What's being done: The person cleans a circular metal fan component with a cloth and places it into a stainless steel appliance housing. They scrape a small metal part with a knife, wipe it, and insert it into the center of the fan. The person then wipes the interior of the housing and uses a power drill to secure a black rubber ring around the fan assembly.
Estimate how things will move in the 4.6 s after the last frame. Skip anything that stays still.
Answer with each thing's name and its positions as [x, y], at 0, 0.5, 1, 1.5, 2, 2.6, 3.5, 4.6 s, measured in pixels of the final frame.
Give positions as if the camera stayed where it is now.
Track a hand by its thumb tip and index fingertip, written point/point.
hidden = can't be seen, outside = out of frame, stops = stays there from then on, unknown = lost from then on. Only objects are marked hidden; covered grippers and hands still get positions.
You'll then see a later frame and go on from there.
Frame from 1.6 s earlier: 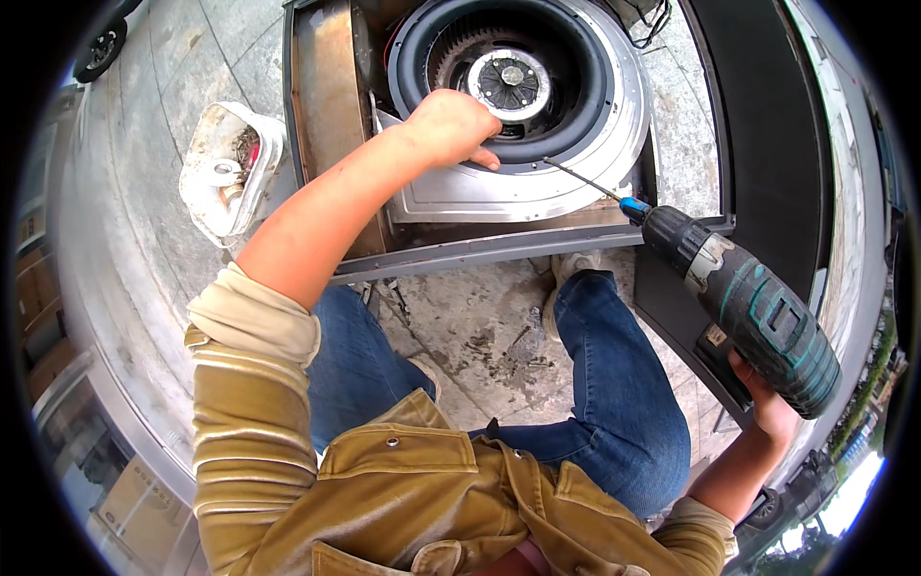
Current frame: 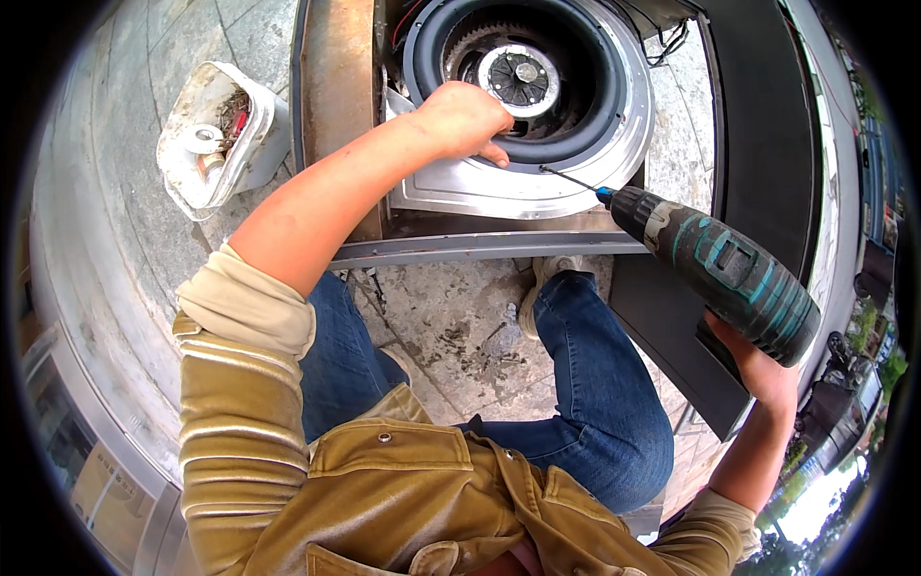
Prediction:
black and teal cordless drill: [719, 269] [718, 267] [690, 283] [695, 288] [696, 271] [701, 253] [740, 280] [694, 269]
small screw: [543, 168] [541, 168] [550, 164] [566, 163] [554, 161] [545, 162] hidden hidden
small screw: hidden hidden hidden hidden hidden hidden [449, 118] [424, 125]
left hand: [498, 164]/[490, 135] [500, 164]/[487, 135] [491, 167]/[489, 137] [491, 161]/[488, 132] [493, 161]/[490, 131] [499, 163]/[492, 134] [449, 111]/[460, 100] [410, 117]/[427, 110]
right hand: [721, 322]/[735, 293] [722, 322]/[736, 289] [711, 331]/[718, 292] [702, 339]/[709, 298] [717, 337]/[724, 277] [717, 314]/[732, 247] [707, 329]/[723, 308] [665, 321]/[670, 292]

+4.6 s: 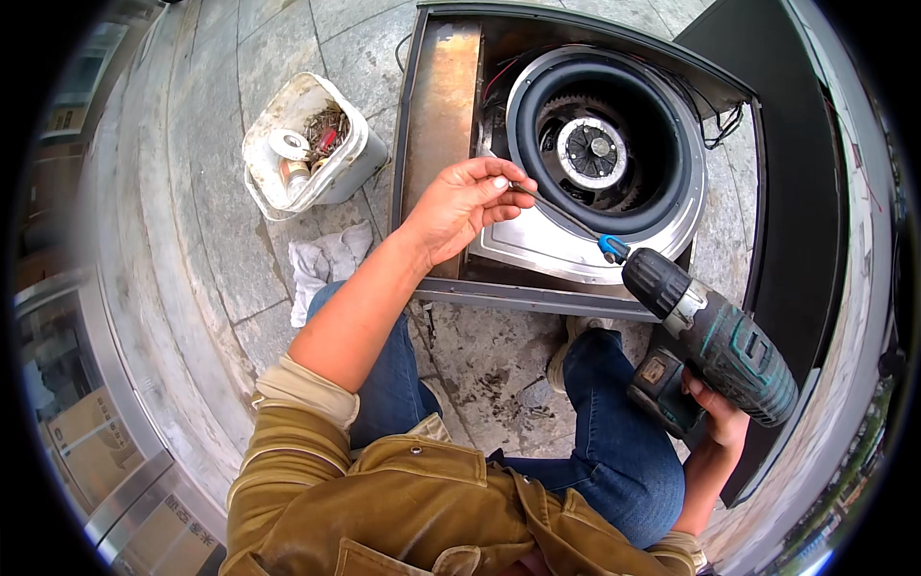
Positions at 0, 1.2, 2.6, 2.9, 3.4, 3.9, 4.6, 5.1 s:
black and teal cordless drill: [722, 341] [726, 282] [758, 312] [761, 324] [762, 324] [761, 296] [706, 223] [660, 155]
small screw: [514, 186] [529, 176] [529, 170] [528, 176] [520, 180] [531, 166] [512, 174] [487, 172]
left hand: [502, 176]/[518, 173] [461, 126]/[477, 123] [509, 162]/[533, 191] [517, 168]/[529, 174] [516, 168]/[526, 178] [461, 136]/[468, 135] [458, 167]/[468, 154] [465, 169]/[470, 157]
right hand: [692, 386]/[700, 360] [710, 341]/[719, 310] [734, 365]/[737, 353] [732, 377]/[738, 357] [733, 384]/[742, 345] [731, 366]/[748, 323] [699, 285]/[708, 241] [687, 218]/[672, 170]

